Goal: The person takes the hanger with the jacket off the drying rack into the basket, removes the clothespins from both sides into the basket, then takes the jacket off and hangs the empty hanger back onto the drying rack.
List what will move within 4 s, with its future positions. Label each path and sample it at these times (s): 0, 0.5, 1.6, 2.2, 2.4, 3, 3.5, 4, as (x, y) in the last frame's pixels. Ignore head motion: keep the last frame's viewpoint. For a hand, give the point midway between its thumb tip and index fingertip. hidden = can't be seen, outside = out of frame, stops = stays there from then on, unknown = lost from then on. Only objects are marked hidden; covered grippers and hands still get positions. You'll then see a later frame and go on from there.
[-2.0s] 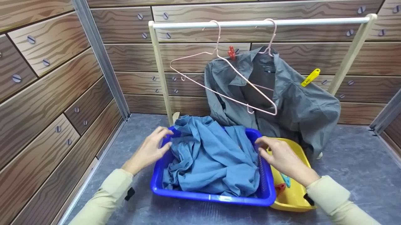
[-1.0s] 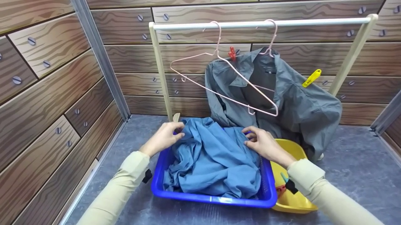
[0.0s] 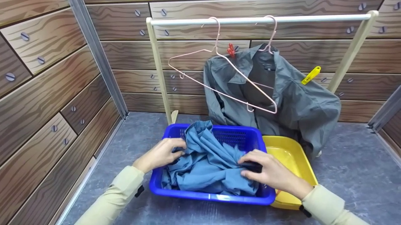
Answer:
left hand: (192, 154) (188, 170) (195, 171) (183, 142) (175, 128) (169, 97) (166, 89) (169, 89)
right hand: (244, 170) (244, 181) (245, 170) (256, 165) (259, 165) (265, 171) (270, 179) (273, 180)

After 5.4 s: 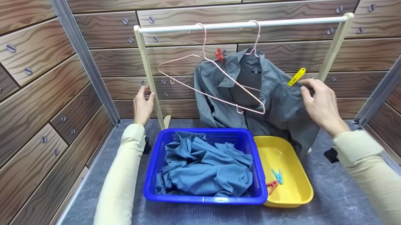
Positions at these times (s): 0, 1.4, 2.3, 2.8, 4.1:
gray jacket: (264, 102) (266, 119) (263, 125) (260, 127) (235, 130)
pink wire hanger: (253, 54) (267, 93) (268, 113) (266, 128) (223, 120)
yellow clothespin: (297, 77) (312, 112) (313, 131) (313, 142) (274, 129)
red clothespin: (219, 55) (231, 90) (232, 103) (229, 117) (184, 121)
left hand: (161, 95) (160, 97) (221, 111) (224, 122) (180, 134)
right hand: (303, 89) (317, 121) (317, 142) (316, 151) (286, 140)

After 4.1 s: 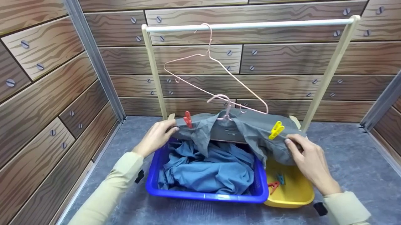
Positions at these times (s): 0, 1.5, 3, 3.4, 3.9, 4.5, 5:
gray jacket: (238, 130) (216, 139) stops
pink wire hanger: (226, 119) (206, 120) (209, 130) (207, 130) (204, 124) stops
yellow clothespin: (276, 130) (259, 133) (258, 150) (269, 146) (305, 159) (276, 194) (276, 194)
red clothespin: (188, 119) (165, 126) (165, 134) stops
left hand: (184, 132) (155, 143) stops
right hand: (289, 141) (282, 148) (262, 151) (279, 145) (305, 156) (302, 158) (283, 158)

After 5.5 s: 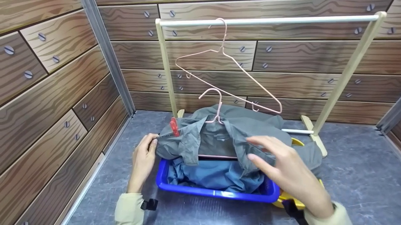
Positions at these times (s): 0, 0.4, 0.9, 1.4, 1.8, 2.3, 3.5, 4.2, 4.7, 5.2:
gray jacket: (227, 137) (227, 134) (237, 133) (237, 133) (236, 133) (236, 133) (229, 130) (230, 137) stops
pink wire hanger: (217, 122) (219, 110) (219, 119) (220, 121) stops
red clothespin: (175, 127) (175, 127) (175, 127) (175, 126) (176, 126) (176, 121) (223, 143) (284, 156) (316, 172) (285, 196)
right hand: (251, 149) (208, 131) (184, 122) (177, 130) (180, 133) (180, 128) (229, 144) (288, 158) (315, 172) (307, 165)

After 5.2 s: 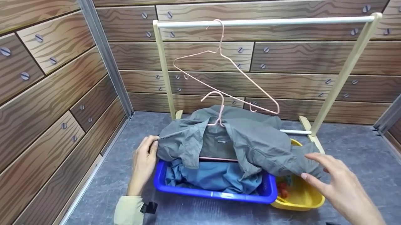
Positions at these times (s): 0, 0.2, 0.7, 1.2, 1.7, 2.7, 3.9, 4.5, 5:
gray jacket: (229, 139) (229, 139) (227, 138) (230, 139) (230, 139) (225, 143) (222, 139) (222, 136) (221, 133)
left hand: (166, 143) (167, 143) (166, 142) (183, 140) (188, 141) (182, 141) (179, 142) (173, 140) (158, 137)
right hand: (304, 166) (295, 161) (279, 148) (284, 148) (282, 149) (268, 150) (280, 148) (289, 148) (294, 147)

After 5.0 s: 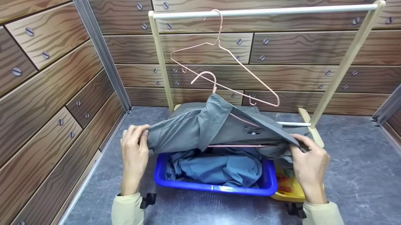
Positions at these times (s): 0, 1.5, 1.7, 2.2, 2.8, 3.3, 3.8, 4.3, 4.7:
pink wire hanger: (221, 112) (228, 115) (230, 116) (232, 120) (220, 115) (216, 115) (216, 115) (216, 115) (218, 118)
left hand: (157, 132) (157, 132) (158, 132) (155, 133) (150, 131) (144, 131) stops
right hand: (295, 140) (289, 143) (292, 143) (294, 142) (292, 143) (290, 144) (287, 141) (291, 141) (290, 144)

